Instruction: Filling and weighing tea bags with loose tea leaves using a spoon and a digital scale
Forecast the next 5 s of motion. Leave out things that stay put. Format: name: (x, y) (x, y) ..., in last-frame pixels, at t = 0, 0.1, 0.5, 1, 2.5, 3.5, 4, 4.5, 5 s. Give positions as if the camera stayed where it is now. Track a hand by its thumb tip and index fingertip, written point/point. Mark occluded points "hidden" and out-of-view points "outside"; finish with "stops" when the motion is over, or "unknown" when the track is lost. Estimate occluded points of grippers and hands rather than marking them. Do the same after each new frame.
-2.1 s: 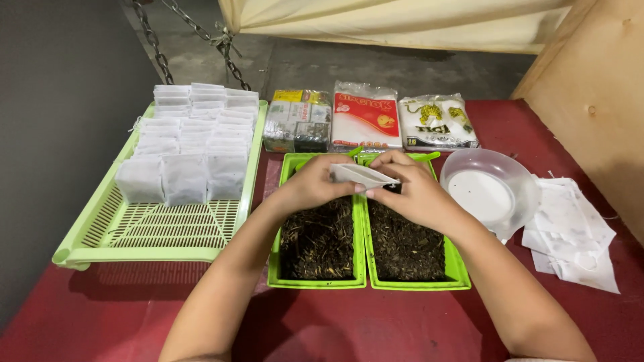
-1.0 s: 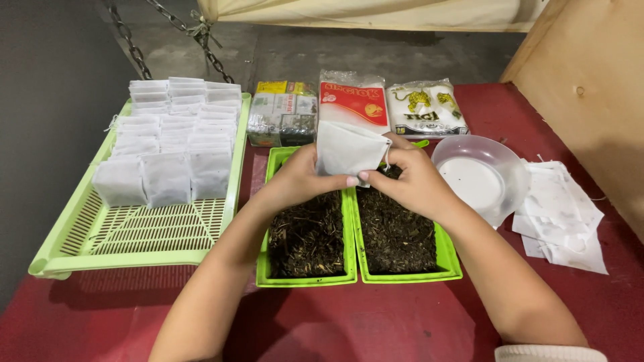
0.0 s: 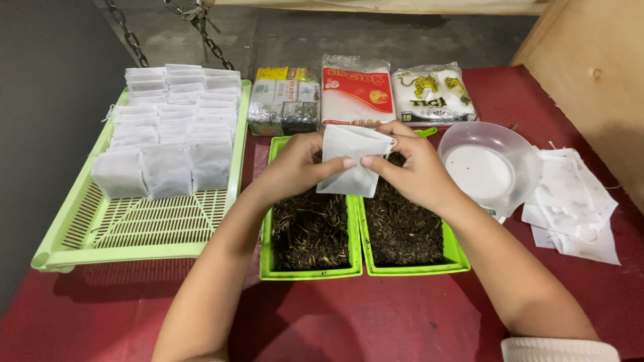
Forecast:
filled white tea bag: (352, 159) (355, 158) (359, 161) (368, 157) (362, 147) (356, 155) (356, 153) (365, 161) (366, 164)
left hand: (354, 164)/(353, 156) (351, 166)/(353, 154) (353, 164)/(351, 157) (358, 169)/(362, 152) (353, 154)/(353, 148) (354, 163)/(354, 151) (353, 165)/(355, 151) (350, 166)/(356, 157) (356, 177)/(359, 153)
right hand: (365, 162)/(363, 153) (363, 166)/(363, 150) (365, 160)/(365, 149) (369, 162)/(370, 150) (370, 170)/(365, 155) (367, 171)/(367, 162) (369, 169)/(366, 158) (372, 163)/(370, 159) (376, 173)/(367, 142)

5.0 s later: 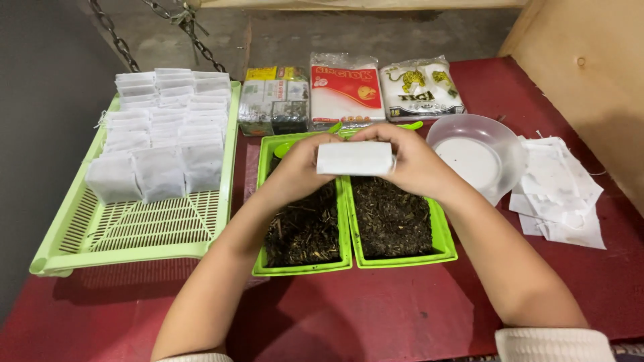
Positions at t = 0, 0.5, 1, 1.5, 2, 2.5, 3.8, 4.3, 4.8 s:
filled white tea bag: (354, 159) (402, 145) (462, 136) (474, 131) (468, 149) (469, 158) stops
left hand: (344, 172)/(346, 149) (404, 171)/(405, 143) (454, 150)/(447, 141) (480, 156)/(453, 140) (473, 134)/(463, 123) (403, 127)/(395, 102) (297, 160)/(285, 140) (291, 158)/(277, 143) (291, 162)/(277, 145)
right hand: (361, 168)/(352, 138) (428, 161)/(419, 123) (477, 132)/(474, 116) (496, 129)/(496, 123) (489, 145)/(488, 133) (518, 135)/(515, 124) (503, 136)/(500, 128) (541, 122)/(534, 116) (521, 128)/(511, 124)

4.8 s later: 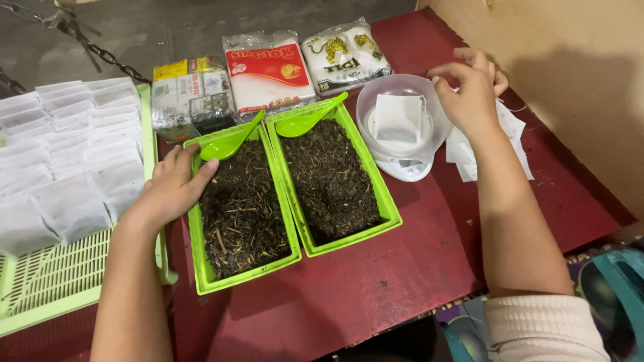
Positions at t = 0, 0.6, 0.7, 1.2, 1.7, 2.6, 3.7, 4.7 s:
filled white tea bag: (399, 119) (399, 119) (399, 119) (399, 119) (399, 118) (299, 156) (265, 143) (266, 140)
left hand: (213, 163)/(197, 146) (203, 153)/(193, 143) (204, 154)/(194, 144) (205, 154)/(195, 144) (202, 153)/(189, 148) (282, 176)/(268, 114) (275, 159)/(273, 142) (274, 161)/(269, 145)
right hand: (438, 80)/(428, 77) (435, 85)/(425, 83) (436, 86)/(425, 84) (419, 98)/(412, 91) (411, 100)/(410, 95) (320, 129)/(317, 132) (272, 134)/(277, 133) (276, 145)/(270, 128)

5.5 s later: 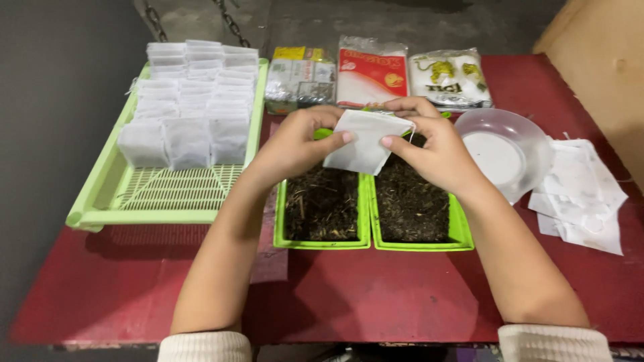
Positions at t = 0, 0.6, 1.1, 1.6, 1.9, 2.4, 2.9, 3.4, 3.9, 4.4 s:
filled white tea bag: (364, 142) (223, 143) (225, 153) (226, 148) stops
empty white tea bag: hidden hidden hidden hidden hidden hidden (577, 182) (573, 178) (403, 150) (357, 145)
left hand: (354, 139)/(352, 141) (212, 151)/(214, 149) (211, 151)/(205, 152) (206, 138)/(203, 136) (224, 122)/(217, 118) (338, 165)/(331, 144) (367, 159)/(364, 141) (349, 148)/(355, 120) (386, 151)/(394, 102) (357, 147)/(365, 119)
right hand: (381, 144)/(382, 127) (251, 134)/(258, 133) (242, 130)/(244, 131) (247, 124)/(254, 122) (264, 111)/(268, 107) (502, 122)/(497, 114) (585, 165)/(562, 143) (579, 156)/(585, 159) (408, 136)/(412, 130) (380, 146)/(384, 143)

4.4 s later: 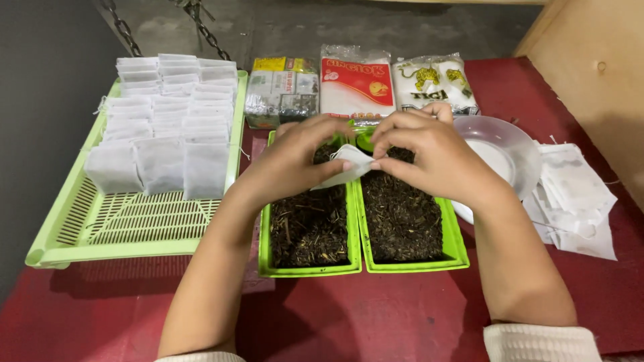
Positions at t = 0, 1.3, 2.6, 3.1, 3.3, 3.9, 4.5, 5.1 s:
empty white tea bag: (348, 166) (333, 193) (348, 178) (342, 187) (346, 180) (352, 174) (354, 179) (350, 180)
left hand: (348, 168)/(355, 139) (338, 158)/(338, 156) (339, 170)/(361, 156) (338, 175)/(342, 167) (337, 179)/(341, 170) (341, 172)/(339, 162) (343, 167)/(347, 163) (341, 162)/(344, 158)
right hand: (373, 166)/(377, 163) (367, 183)/(370, 179) (367, 174)/(367, 170) (362, 179)/(361, 176) (365, 183)/(372, 177) (368, 173)/(373, 170) (375, 176)/(377, 171) (366, 186)/(370, 176)

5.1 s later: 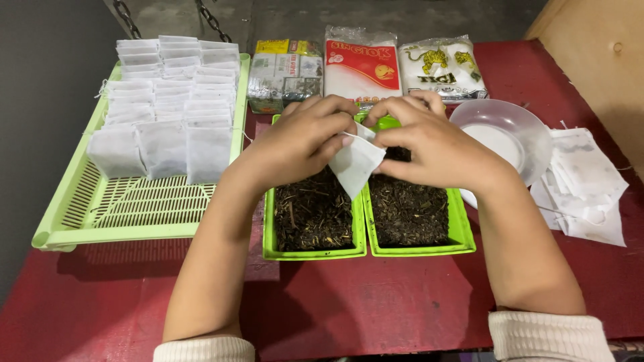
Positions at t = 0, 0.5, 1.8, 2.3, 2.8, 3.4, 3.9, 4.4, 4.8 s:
empty white tea bag: (356, 161) (353, 164) (350, 133) (355, 154) (341, 130) (336, 124) (346, 130) (356, 150) (359, 160)
green plastic spoon: (383, 124) (383, 124) (383, 124) (383, 124) (383, 124) (399, 124) (428, 127) (428, 161) (426, 157)
left hand: (347, 142)/(351, 138) (347, 157)/(357, 149) (352, 162)/(365, 94) (353, 179)/(372, 137) (346, 157)/(357, 111) (341, 156)/(352, 106) (352, 155)/(357, 102) (362, 172)/(363, 125) (369, 180)/(374, 129)
right hand: (372, 167)/(377, 157) (372, 170)/(367, 161) (370, 148)/(358, 138) (368, 165)/(365, 150) (411, 126)/(403, 110) (423, 117)/(423, 105) (438, 117)/(432, 109) (424, 143)/(423, 144) (439, 129)/(429, 129)

